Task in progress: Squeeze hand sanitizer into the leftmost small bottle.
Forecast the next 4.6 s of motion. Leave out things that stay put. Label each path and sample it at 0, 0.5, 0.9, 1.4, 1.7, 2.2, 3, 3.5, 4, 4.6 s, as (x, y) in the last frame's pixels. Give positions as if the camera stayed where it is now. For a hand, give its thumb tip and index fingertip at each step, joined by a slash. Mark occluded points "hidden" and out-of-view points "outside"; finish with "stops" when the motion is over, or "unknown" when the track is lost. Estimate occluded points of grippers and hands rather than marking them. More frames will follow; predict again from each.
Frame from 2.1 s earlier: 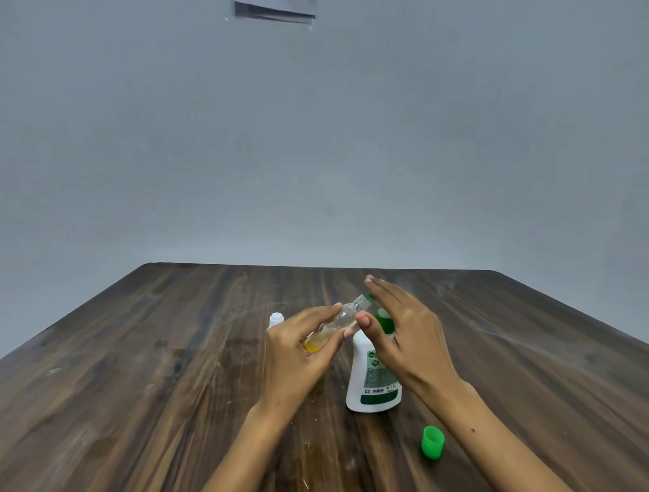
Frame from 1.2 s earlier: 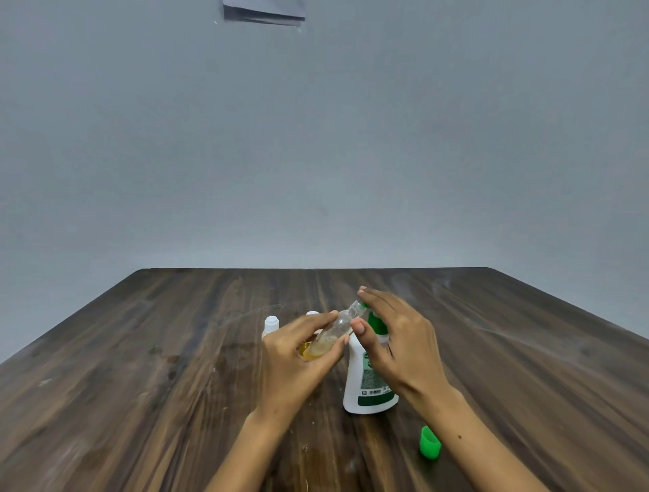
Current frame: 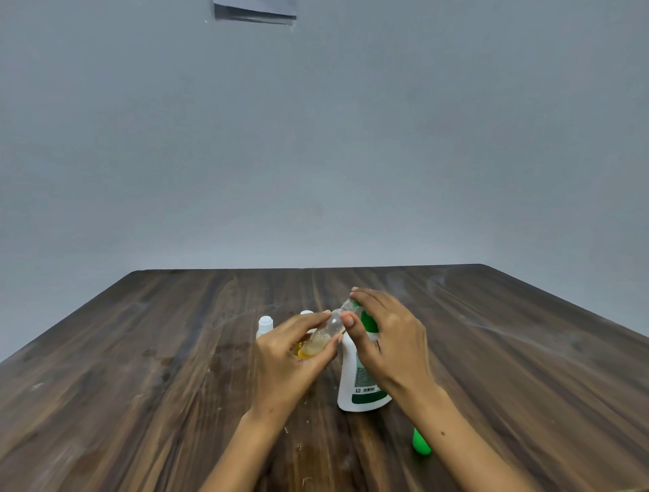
right hand: (346, 305)/(347, 295) (346, 305)/(351, 287) (340, 307)/(352, 281) (337, 311)/(347, 292) (342, 310)/(350, 284) (336, 309)/(348, 293) (334, 319)/(349, 285) (332, 315)/(348, 290) (340, 313)/(351, 279) (337, 315)/(350, 290)

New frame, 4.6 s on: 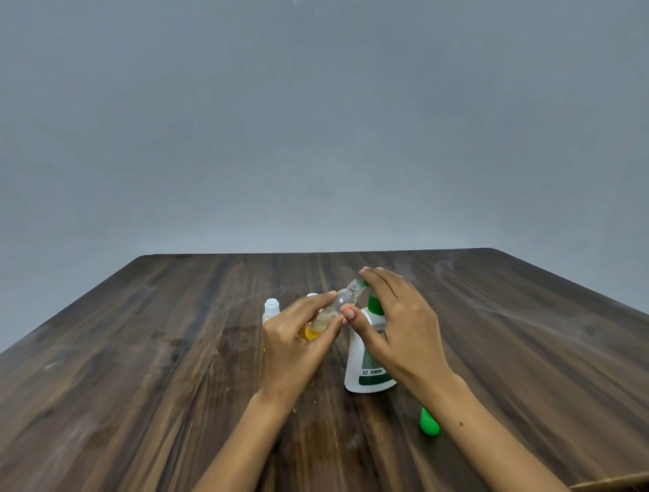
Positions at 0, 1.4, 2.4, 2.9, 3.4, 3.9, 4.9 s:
right hand: (344, 297)/(357, 272) (343, 288)/(354, 262) (350, 297)/(358, 267) (361, 287)/(358, 261) (359, 281)/(353, 257) (368, 285)/(361, 258) (359, 284)/(357, 273)

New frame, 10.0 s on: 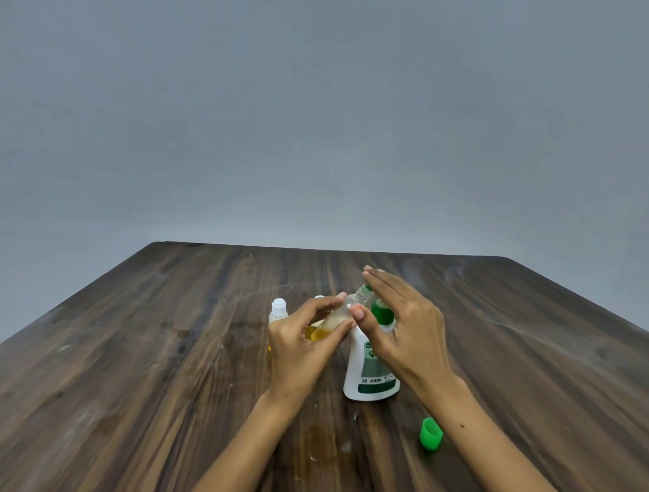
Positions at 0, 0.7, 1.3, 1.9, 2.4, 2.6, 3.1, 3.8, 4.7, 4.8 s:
right hand: (353, 300)/(360, 273) (354, 302)/(362, 284) (364, 295)/(360, 273) (367, 295)/(360, 271) (361, 298)/(360, 280) (365, 292)/(362, 276) (359, 299)/(362, 281) (355, 295)/(359, 277) (360, 291)/(356, 285) (365, 287)/(359, 281)

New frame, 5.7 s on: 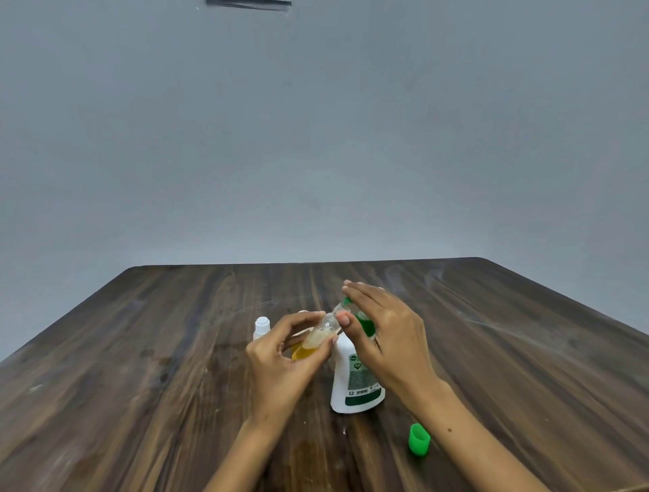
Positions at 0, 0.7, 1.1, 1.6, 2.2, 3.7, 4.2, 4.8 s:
right hand: (343, 302)/(342, 288) (339, 306)/(341, 291) (340, 305)/(343, 291) (333, 308)/(340, 298) (337, 308)/(342, 292) (337, 301)/(342, 289) (333, 311)/(342, 299) (337, 305)/(341, 290)

